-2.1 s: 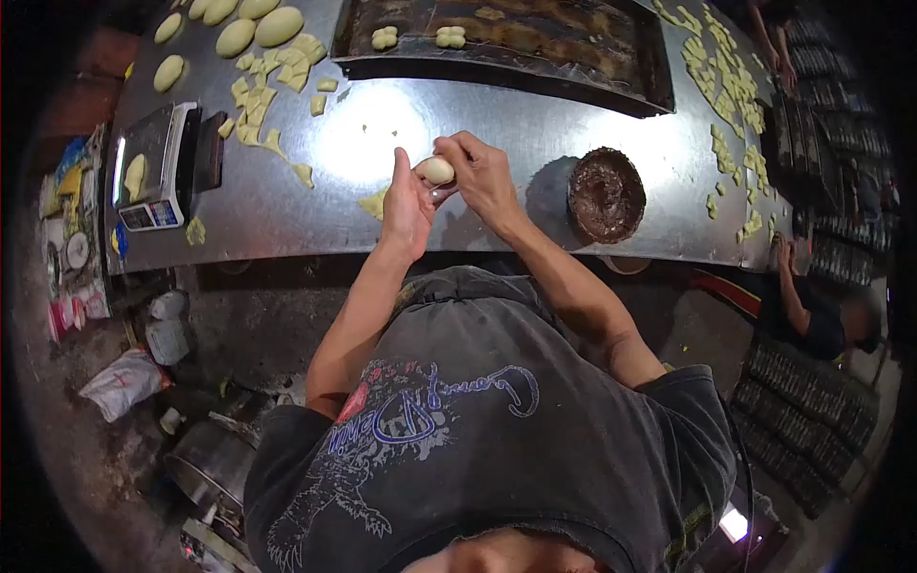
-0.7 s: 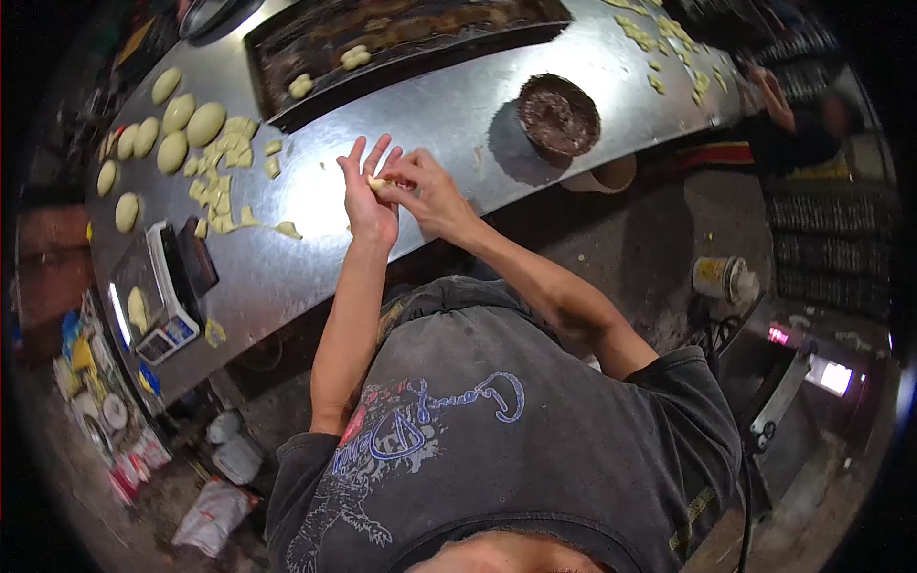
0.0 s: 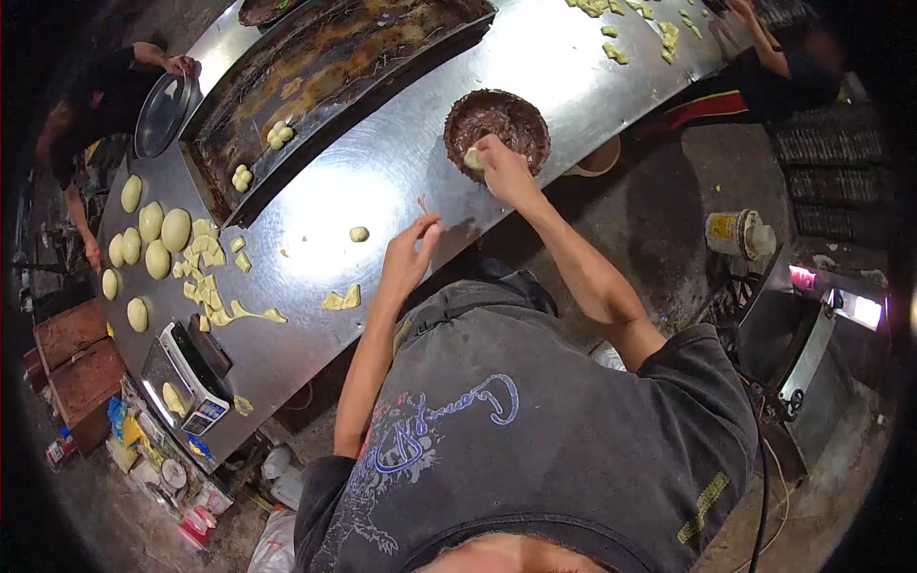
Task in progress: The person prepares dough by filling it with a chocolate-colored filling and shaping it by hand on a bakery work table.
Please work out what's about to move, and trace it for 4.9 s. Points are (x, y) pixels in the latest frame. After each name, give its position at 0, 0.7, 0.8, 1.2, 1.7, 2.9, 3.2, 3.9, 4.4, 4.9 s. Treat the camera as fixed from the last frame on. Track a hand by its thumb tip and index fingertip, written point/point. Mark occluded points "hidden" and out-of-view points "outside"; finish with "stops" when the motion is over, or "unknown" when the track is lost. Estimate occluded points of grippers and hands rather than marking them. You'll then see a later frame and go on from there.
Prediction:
small yellow dough piece: (474, 159) (357, 189) (324, 214) (275, 307) (288, 346) (278, 318) (275, 331) (286, 348) (311, 314) (348, 273)
left hand: (442, 236)/(437, 217) (365, 214)/(364, 196) (330, 238)/(321, 216) (273, 331)/(272, 300) (281, 369)/(266, 343) (273, 334)/(254, 303) (248, 342)/(268, 316) (260, 351)/(279, 332) (264, 320)/(316, 287) (317, 306)/(337, 293)
right hand: (471, 166)/(474, 153) (370, 186)/(351, 181) (337, 232)/(323, 200) (277, 317)/(270, 308) (275, 329)/(280, 330) (275, 321)/(273, 308) (288, 347)/(265, 344) (286, 371)/(272, 357) (285, 301)/(295, 295) (346, 282)/(341, 270)

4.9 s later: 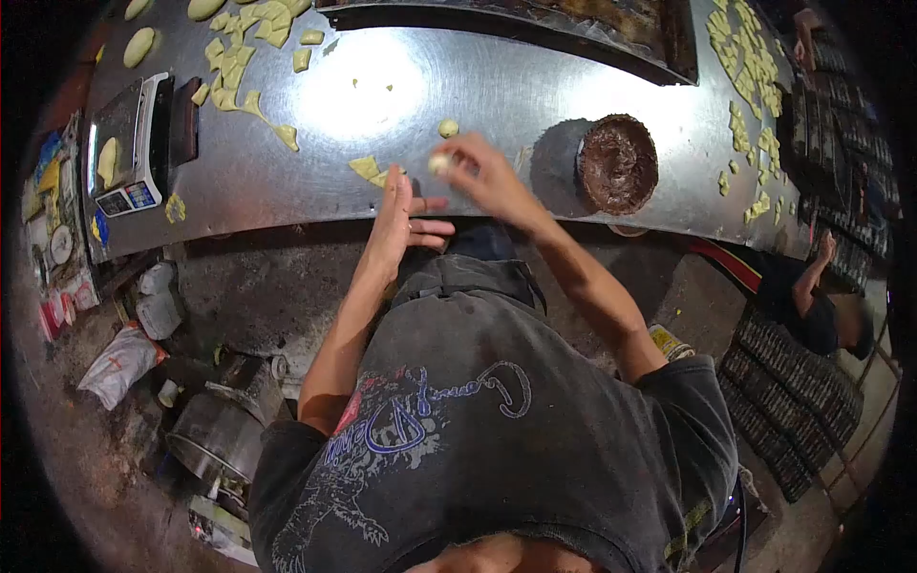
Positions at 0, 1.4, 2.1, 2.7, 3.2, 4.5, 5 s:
small yellow dough piece: (440, 163) (443, 138) stops
small yellow dough piece: (383, 179) (334, 193) (564, 208) (603, 166) (533, 138) (332, 228) (315, 255)
left hand: (398, 173)/(402, 170) (302, 147)/(348, 115) (594, 240)/(611, 158) (548, 152)/(544, 142) (483, 117)/(516, 122) (307, 250)/(319, 217) (303, 221)/(325, 174)
right hand: (441, 172)/(439, 155) (334, 220)/(324, 192) (588, 188)/(569, 176) (619, 156)/(609, 155) (572, 142)/(542, 116) (340, 234)/(344, 220) (305, 281)/(311, 262)

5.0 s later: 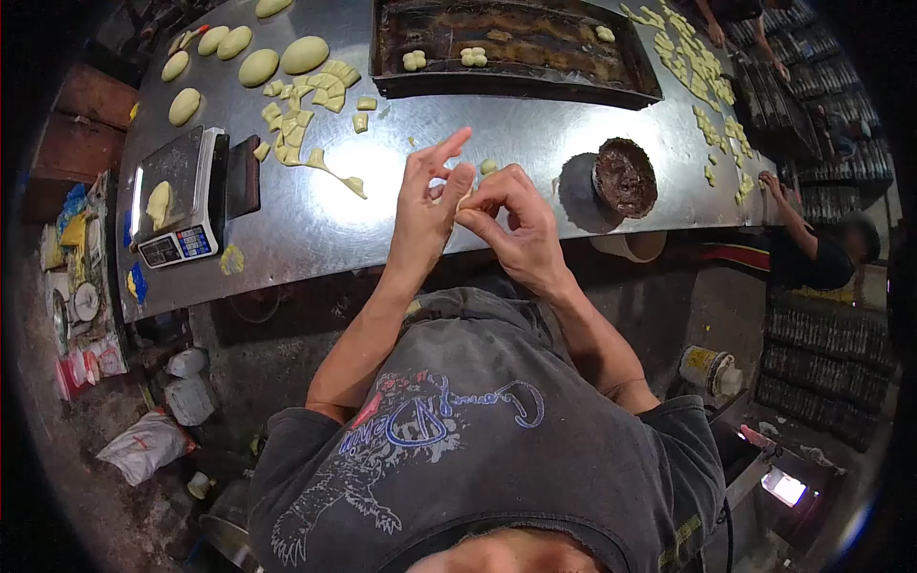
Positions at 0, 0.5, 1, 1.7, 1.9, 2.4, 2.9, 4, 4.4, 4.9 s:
small yellow dough piece: (463, 205) (529, 173) (563, 157) (513, 148) (509, 167) (508, 183) stops
small yellow dough piece: (429, 209) (429, 209) (429, 209) (429, 209) (429, 209) (424, 215) (437, 182) (608, 174) (592, 143) (461, 153)
left hand: (469, 164)/(467, 148) (550, 169)/(551, 150) (556, 112)/(592, 145) (448, 196)/(436, 196) (392, 205)/(395, 199) (362, 225)/(372, 215) (418, 144)/(428, 126) (576, 171)/(597, 188) (586, 123)/(594, 139) (431, 137)/(444, 133)
right hand: (461, 218)/(467, 202) (547, 159)/(548, 157) (574, 129)/(578, 125) (511, 149)/(512, 135) (502, 171)/(506, 157) (420, 217)/(416, 204) (455, 185)/(457, 165) (629, 153)/(616, 164) (624, 127)/(602, 122) (495, 136)/(481, 131)

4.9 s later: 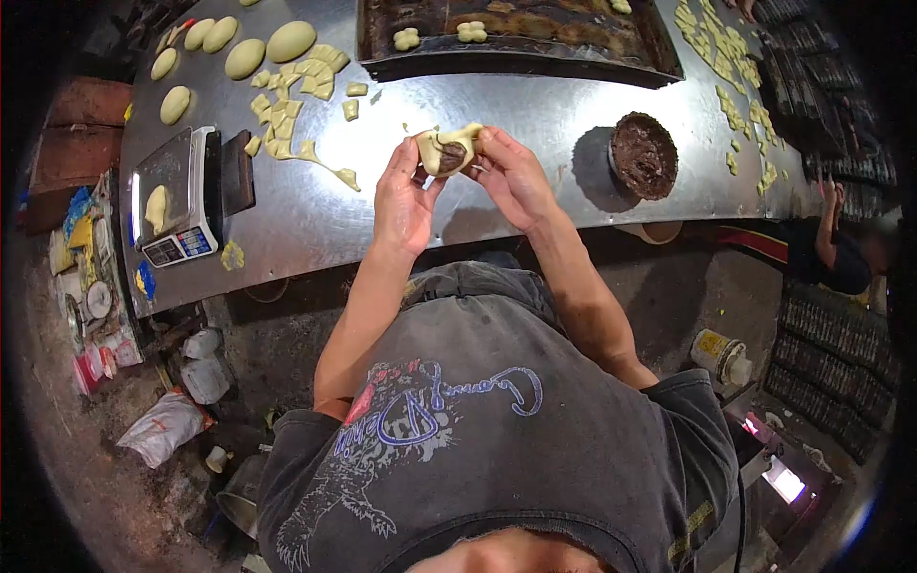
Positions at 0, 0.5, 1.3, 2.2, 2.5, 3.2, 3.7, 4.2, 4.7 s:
small yellow dough ball: (488, 153) (488, 153) (488, 153) (488, 153) (488, 153) (492, 159) (525, 29) stops
small yellow dough piece: (491, 167) (491, 167) (491, 167) (491, 167) (491, 167) (492, 171) (525, 38) stops
small yellow dough piece: (447, 150) (460, 154) (577, 120) (521, 184) (508, 155) (525, 80) (535, 33) (543, 27) (543, 27)
left hand: (407, 142)/(424, 133) (446, 160)/(451, 136) (577, 119)/(583, 110) (496, 156)/(517, 172) (487, 170)/(468, 139) (466, 169)/(441, 133) (390, 241)/(385, 236) (342, 238)/(349, 233) (281, 135)/(265, 132)
right hand: (481, 136)/(467, 128) (474, 159)/(467, 153) (587, 110)/(584, 113) (527, 190)/(519, 170) (508, 161)/(513, 137) (485, 176)/(499, 136) (514, 34)/(530, 20) (471, 69)/(470, 63) (432, 228)/(433, 228)

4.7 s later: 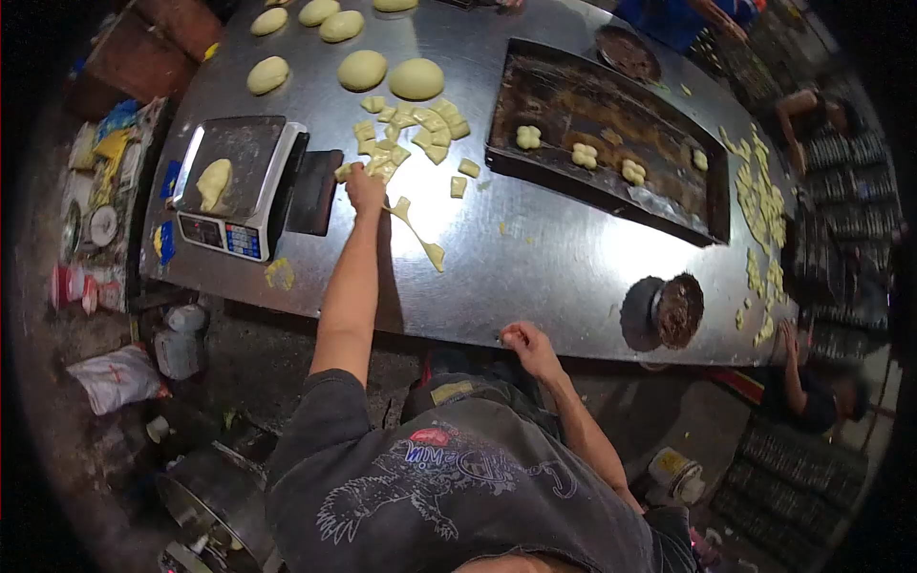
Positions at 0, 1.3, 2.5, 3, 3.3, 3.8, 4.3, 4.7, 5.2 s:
small yellow dough piece: hidden (578, 290) (646, 311) (620, 288) (568, 267) (563, 279) (597, 303) (612, 302) (617, 284)
left hand: (377, 176)/(360, 163) (523, 319)/(538, 291) (659, 330)/(654, 309) (650, 295)/(646, 294) (595, 278)/(595, 283) (596, 325)/(600, 309) (646, 343)/(649, 327) (675, 321)/(668, 290) (671, 324)/(669, 305)
right hand: (507, 338)/(506, 335) (604, 302)/(603, 295) (678, 321)/(677, 319) (686, 298)/(668, 288) (628, 287)/(613, 274) (608, 312)/(594, 305) (655, 334)/(646, 339) (675, 334)/(673, 325) (673, 320)/(671, 309)

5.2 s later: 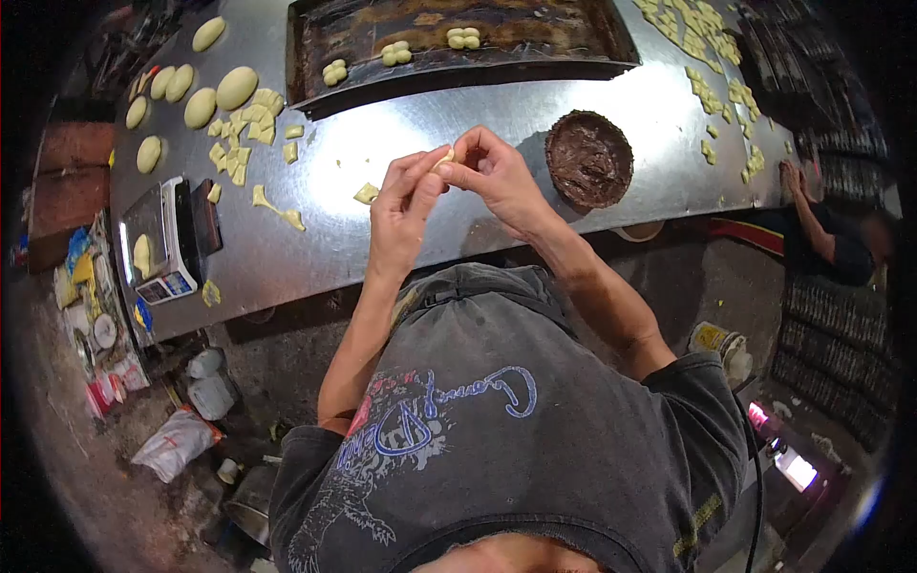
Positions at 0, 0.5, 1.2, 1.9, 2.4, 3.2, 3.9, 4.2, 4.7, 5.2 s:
small yellow dough piece: (446, 159) (380, 192) (408, 209) (444, 176) stops
small yellow dough piece: (389, 194) (389, 194) (389, 194) (394, 219) (322, 260) (537, 199) (467, 155) (346, 186) (292, 249) (366, 224)
left hand: (440, 175)/(443, 153) (319, 198)/(371, 203) (328, 206)/(380, 201) (260, 291)/(275, 274) (286, 215)/(322, 192) (544, 221)/(540, 175) (468, 181)/(469, 165) (337, 199)/(339, 174) (285, 257)/(267, 214) (345, 227)/(372, 217)
right hand: (444, 168)/(447, 156) (358, 226)/(348, 214) (375, 229)/(372, 204) (400, 229)/(394, 218) (321, 274)/(318, 259) (549, 185)/(544, 180) (494, 154)/(470, 135) (358, 196)/(356, 173) (291, 259)/(290, 246) (359, 240)/(377, 232)

